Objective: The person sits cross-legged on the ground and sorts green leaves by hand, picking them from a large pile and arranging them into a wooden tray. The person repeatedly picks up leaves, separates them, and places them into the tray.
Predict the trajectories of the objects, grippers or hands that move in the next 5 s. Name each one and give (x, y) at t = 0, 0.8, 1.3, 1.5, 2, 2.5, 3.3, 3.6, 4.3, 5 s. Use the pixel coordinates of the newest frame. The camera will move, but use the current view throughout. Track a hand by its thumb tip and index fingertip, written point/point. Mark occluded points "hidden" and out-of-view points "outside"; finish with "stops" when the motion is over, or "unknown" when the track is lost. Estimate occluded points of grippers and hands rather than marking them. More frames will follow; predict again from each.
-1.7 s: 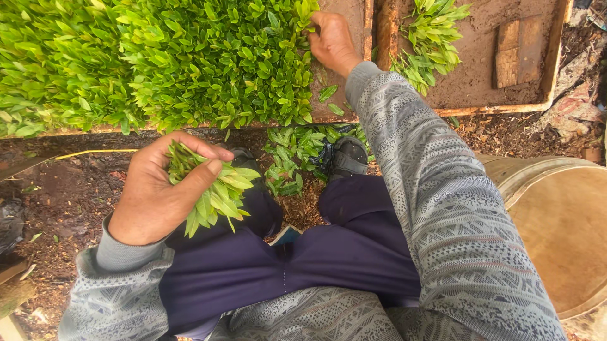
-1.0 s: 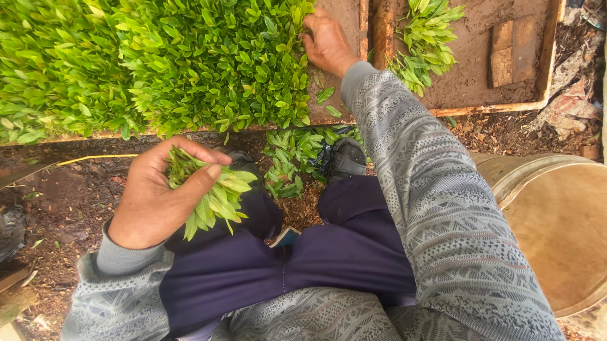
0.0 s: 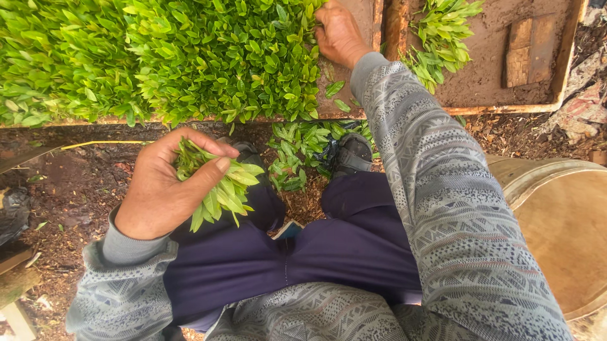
bunch of green leafy cuttings: (218, 186) (231, 196) (247, 208) (246, 202) (242, 197) (241, 195) (239, 195) (236, 195) stops
small green leafy sprig: hidden hidden hidden (266, 172) (341, 26) (313, 41) (309, 33) (306, 35) (307, 36) hidden
left hand: (224, 162)/(221, 155) (241, 171)/(237, 154) (257, 188)/(258, 179) (252, 180)/(253, 174) (246, 174)/(244, 167) (246, 179)/(247, 169) (244, 180)/(244, 170) (242, 180)/(242, 170) (236, 183)/(233, 172) (236, 182)/(235, 169)
right hand: (317, 27)/(319, 25) (254, 180)/(223, 178) (276, 189)/(266, 188) (283, 171)/(282, 167) (344, 37)/(340, 23) (334, 38)/(327, 39) (325, 44)/(314, 35) (318, 45)/(312, 35) (327, 39)/(320, 29) (364, 24)/(354, 16)

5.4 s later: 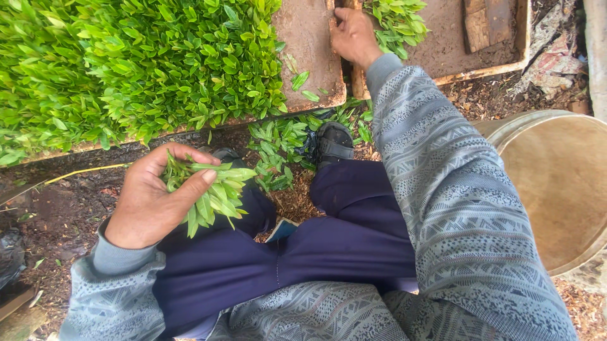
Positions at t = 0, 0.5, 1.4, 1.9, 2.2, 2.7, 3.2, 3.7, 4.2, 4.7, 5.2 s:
bunch of green leafy cuttings: (209, 191) (212, 184) (225, 180) (225, 180) (224, 184) (229, 185) (225, 186) (225, 185) (223, 185) stops
small green leafy sprig: hidden hidden hidden (251, 105) (300, 20) (276, 39) (285, 9) (276, 15) (269, 13) (271, 10) (268, 7)
left hand: (210, 174)/(207, 164) (207, 160)/(200, 154) (220, 150)/(215, 148) (219, 154)/(212, 153) (220, 159)/(213, 159) (226, 164)/(220, 163) (222, 168)/(215, 165) (224, 168)/(215, 164) (223, 169)/(213, 166) (226, 169)/(215, 166) (221, 172)/(211, 167)
right hand: (335, 26)/(333, 3) (291, 74)/(303, 77) (245, 151)/(213, 164) (292, 91)/(280, 84) (308, 39)/(306, 35) (279, 50)/(270, 41) (280, 17)/(276, 3) (274, 19)/(270, 9) (276, 18)/(273, 14) (277, 22)/(266, 10) (279, 26)/(275, 16)

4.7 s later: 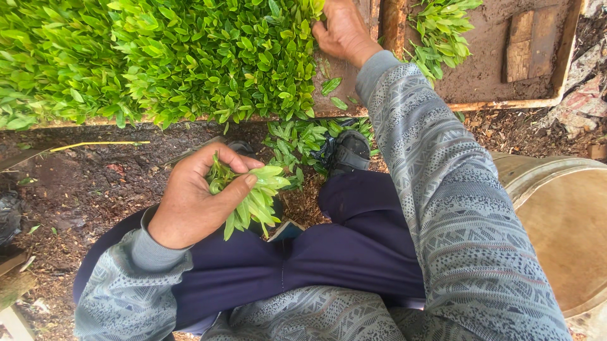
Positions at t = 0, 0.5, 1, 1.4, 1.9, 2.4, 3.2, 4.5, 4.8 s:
bunch of green leafy cuttings: (248, 193) (244, 196) (245, 194) (241, 192) (240, 188) (227, 182) (248, 200) (233, 196) (242, 196)
left hand: (251, 178)/(242, 174) (245, 179)/(237, 173) (246, 178)/(239, 173) (245, 175)/(237, 170) (241, 169)/(234, 163) (218, 151)/(217, 146) (242, 173)/(244, 166) (223, 174)/(222, 169) (235, 179)/(232, 170)
right hand: (315, 22)/(307, 8) (316, 26)/(314, 15) (314, 22)/(316, 12) (315, 25)/(313, 10) (317, 26)/(313, 15) (261, 149)/(223, 152) (268, 178)/(250, 170) unknown

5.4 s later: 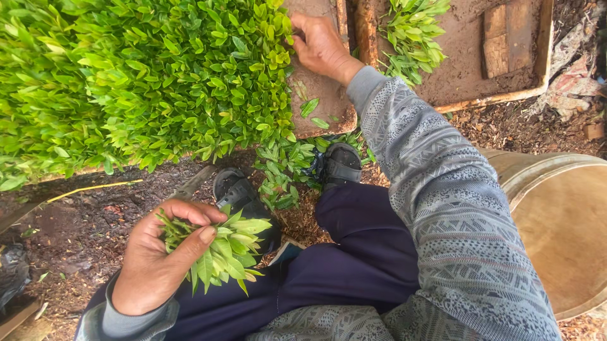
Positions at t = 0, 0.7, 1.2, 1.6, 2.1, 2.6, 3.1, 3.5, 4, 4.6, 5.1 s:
bunch of green leafy cuttings: (218, 248) (225, 247) (230, 245) (227, 235) (239, 209) (262, 214) (273, 211) (271, 192) (258, 204) stops
small green leafy sprig: hidden hidden hidden hidden hidden hidden hidden hidden (316, 92) (286, 54) (284, 56)
left hand: (209, 232)/(204, 224) (214, 230)/(209, 223) (221, 229)/(215, 222) (218, 219)/(212, 212) (228, 188)/(221, 182) (249, 196)/(248, 184) (266, 186)/(258, 174) (262, 170)/(254, 165) (245, 185)/(238, 178) (250, 189)/(243, 182) (252, 191)/(245, 183)
right hand: (293, 36)/(287, 29) (294, 59)/(297, 59) (295, 61)/(293, 61) (293, 60)/(292, 55) (263, 147)/(257, 131) (271, 194)/(268, 190) (283, 215)/(250, 218) (298, 177)/(278, 174) (331, 92)/(336, 93) (288, 65)/(285, 62) (290, 64)/(285, 62)

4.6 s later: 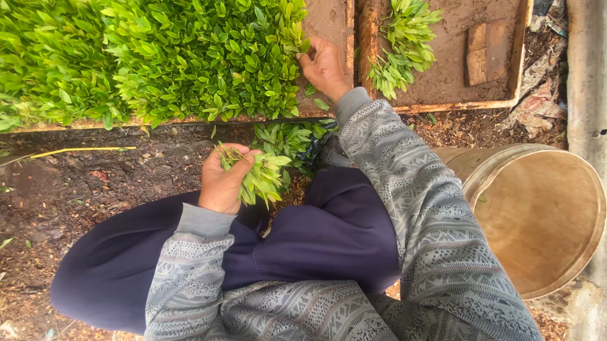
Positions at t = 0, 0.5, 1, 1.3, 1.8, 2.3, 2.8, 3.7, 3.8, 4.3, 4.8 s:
bunch of green leafy cuttings: (257, 174) (259, 175) (261, 178) (261, 178) (260, 174) (271, 164) (269, 173) (264, 182) stops
small green leafy sprig: hidden hidden hidden hidden hidden hidden hidden (309, 54) (306, 54) (296, 56) (295, 59)
left hand: (251, 157)/(244, 150) (252, 159)/(246, 151) (255, 160)/(249, 152) (254, 160)/(249, 151) (253, 157)/(248, 149) (257, 143)/(253, 138) (255, 139)/(258, 139) (259, 153)/(256, 153) stops
right hand: (297, 53)/(295, 49) (298, 54)/(294, 50) (306, 56)/(298, 51) (299, 59)/(299, 51) (302, 58)/(299, 54) (278, 137)/(253, 132) (284, 163)/(267, 161) (307, 66)/(303, 54) (307, 66)/(304, 54) (305, 65)/(298, 56) (310, 69)/(302, 64)

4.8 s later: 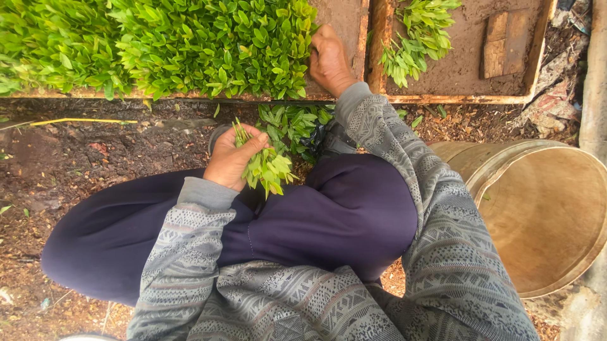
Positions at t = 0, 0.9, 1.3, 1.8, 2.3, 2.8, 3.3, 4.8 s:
bunch of green leafy cuttings: (265, 165) (275, 154) (276, 155) (275, 160) (276, 161) (276, 161) (278, 162) (272, 150)
small green leafy sprig: hidden hidden (301, 121) (315, 50) (308, 52) (305, 50) (310, 48) hidden
left hand: (262, 136)/(259, 137) (268, 129)/(265, 127) (266, 131)/(264, 127) (266, 136)/(263, 133) (269, 139)/(265, 135) (269, 141)/(266, 136) (274, 141)/(270, 137) (262, 125)/(260, 121)
right hand: (319, 50)/(312, 44) (299, 142)/(275, 139) (298, 129)/(293, 118) (311, 56)/(306, 45) (311, 58)/(305, 51) (313, 59)/(312, 52) (315, 59)/(312, 50) (295, 138)/(267, 136)

